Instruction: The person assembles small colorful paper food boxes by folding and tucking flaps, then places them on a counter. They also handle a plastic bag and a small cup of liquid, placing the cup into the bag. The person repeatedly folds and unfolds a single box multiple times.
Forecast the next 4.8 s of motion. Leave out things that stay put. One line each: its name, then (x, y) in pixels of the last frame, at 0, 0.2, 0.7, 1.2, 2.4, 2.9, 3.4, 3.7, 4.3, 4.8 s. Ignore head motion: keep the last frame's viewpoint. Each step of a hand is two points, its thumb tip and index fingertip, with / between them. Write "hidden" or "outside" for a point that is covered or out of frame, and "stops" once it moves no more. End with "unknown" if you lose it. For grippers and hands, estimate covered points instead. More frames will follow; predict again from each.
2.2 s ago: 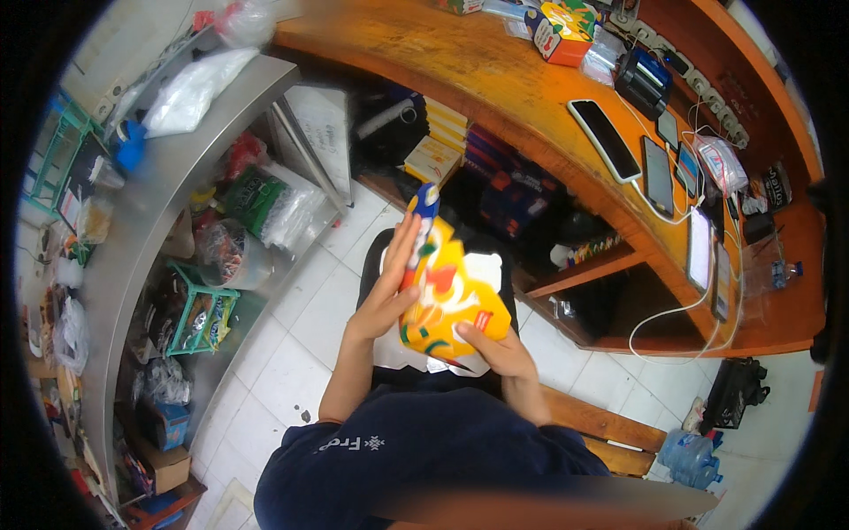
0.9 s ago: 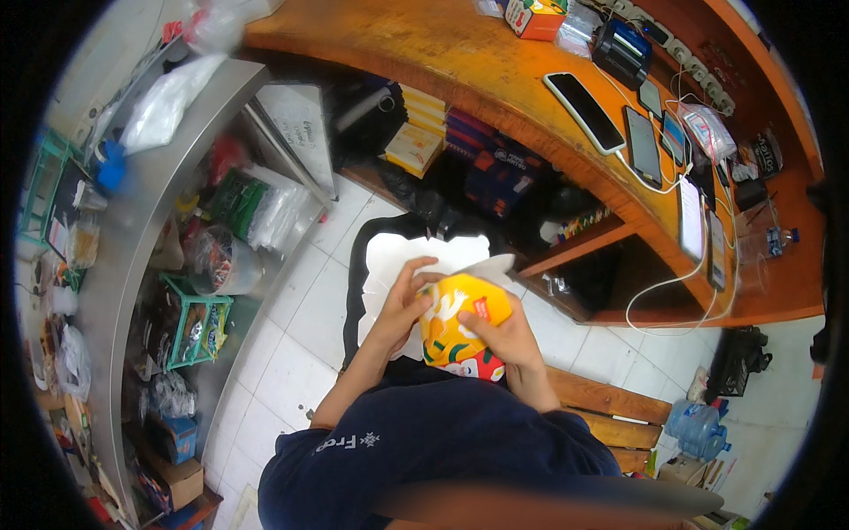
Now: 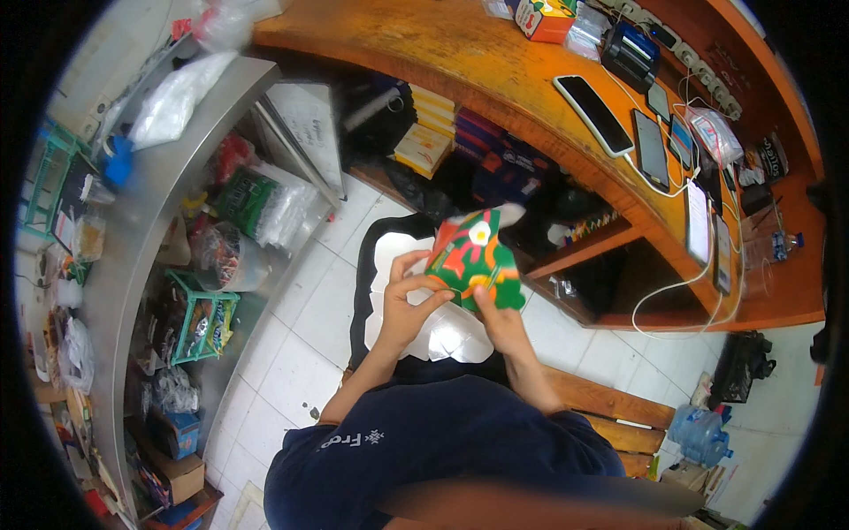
colorful paper food box: (474, 258) (473, 254) (454, 267) (455, 292) (574, 23) outside stops
colorful paper food box: (431, 311) (431, 311) (431, 311) (431, 311) (431, 311) (424, 303) (467, 297) (474, 291) (463, 205) (445, 291)
left hand: (449, 296)/(446, 290) (450, 285)/(441, 289) (441, 284)/(392, 232) (427, 270)/(426, 261) (454, 337)/(450, 282) (432, 335)/(433, 329) (431, 258)/(443, 247) (449, 287)/(456, 283) (457, 275)/(439, 268) (436, 276)/(424, 225)
right hand: (476, 286)/(468, 277) (482, 272)/(475, 260) (463, 280)/(452, 269) (458, 290)/(455, 277) (622, 125)/(640, 93) (465, 352)/(445, 314) (465, 284)/(468, 267) (516, 297)/(474, 269) (484, 263)/(485, 240) (457, 302)/(449, 290)

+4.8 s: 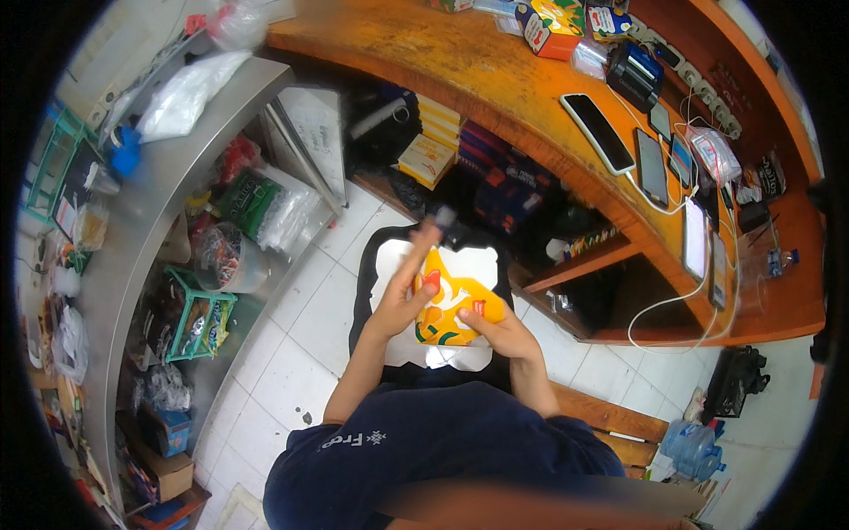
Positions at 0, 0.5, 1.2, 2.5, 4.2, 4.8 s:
colorful paper food box: (455, 298) (474, 312) (439, 328) (469, 259) (537, 98) (487, 19)
colorful paper food box: (411, 331) (411, 331) (411, 331) (411, 331) (411, 331) (424, 312)
left hand: (441, 286)/(431, 235) (435, 297)/(454, 293) (403, 309)/(439, 280) (456, 289)/(406, 235) (445, 322)/(433, 276) (426, 333)/(427, 315)
right hand: (461, 311)/(452, 300) (479, 304)/(476, 289) (445, 350)/(429, 330) (495, 281)/(479, 264) (557, 169)/(557, 152) (462, 334)/(449, 311)

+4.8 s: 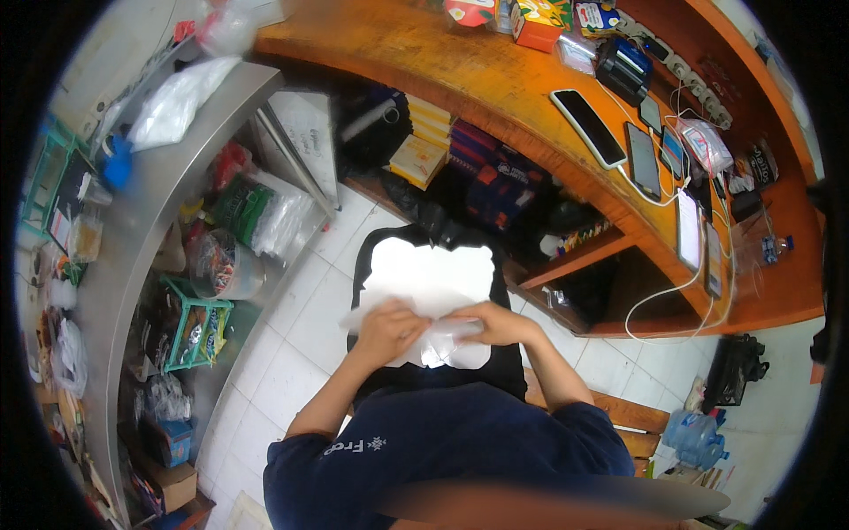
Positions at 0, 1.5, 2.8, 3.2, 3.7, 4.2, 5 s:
colorful paper food box: (422, 311) (458, 209) (459, 296) (466, 312) (442, 317) (479, 257) (462, 245)
left hand: (424, 333)/(424, 315) (440, 280)/(423, 276) (421, 287)/(438, 282) (426, 300)/(430, 288) (410, 293)/(440, 289) (454, 316)/(446, 304) (455, 294)/(415, 247)
right hand: (459, 332)/(446, 310) (486, 271)/(472, 252) (460, 310)/(463, 288) (462, 311)/(465, 290) (455, 376)/(432, 364) (492, 301)/(471, 282) (491, 276)/(473, 255)

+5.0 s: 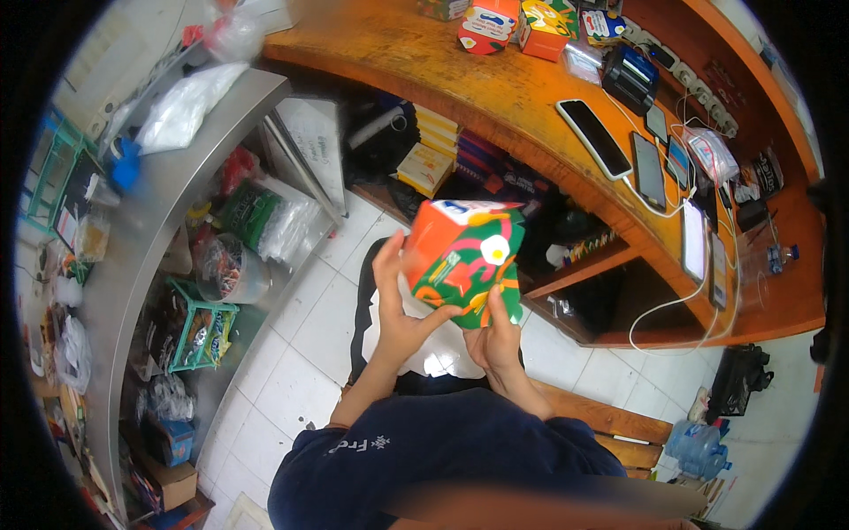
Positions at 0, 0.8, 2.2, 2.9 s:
colorful paper food box: (464, 258) (468, 314) (592, 65) (592, 65)
colorful paper food box: (438, 344) (438, 344) (422, 318) (457, 314)
left hand: (458, 305)/(419, 259) (431, 301)/(446, 293) (427, 359)/(431, 349) (437, 287)/(446, 277)
right hand: (494, 288)/(477, 267) (469, 308)/(468, 295) (456, 358)/(441, 327) (506, 291)/(474, 274)

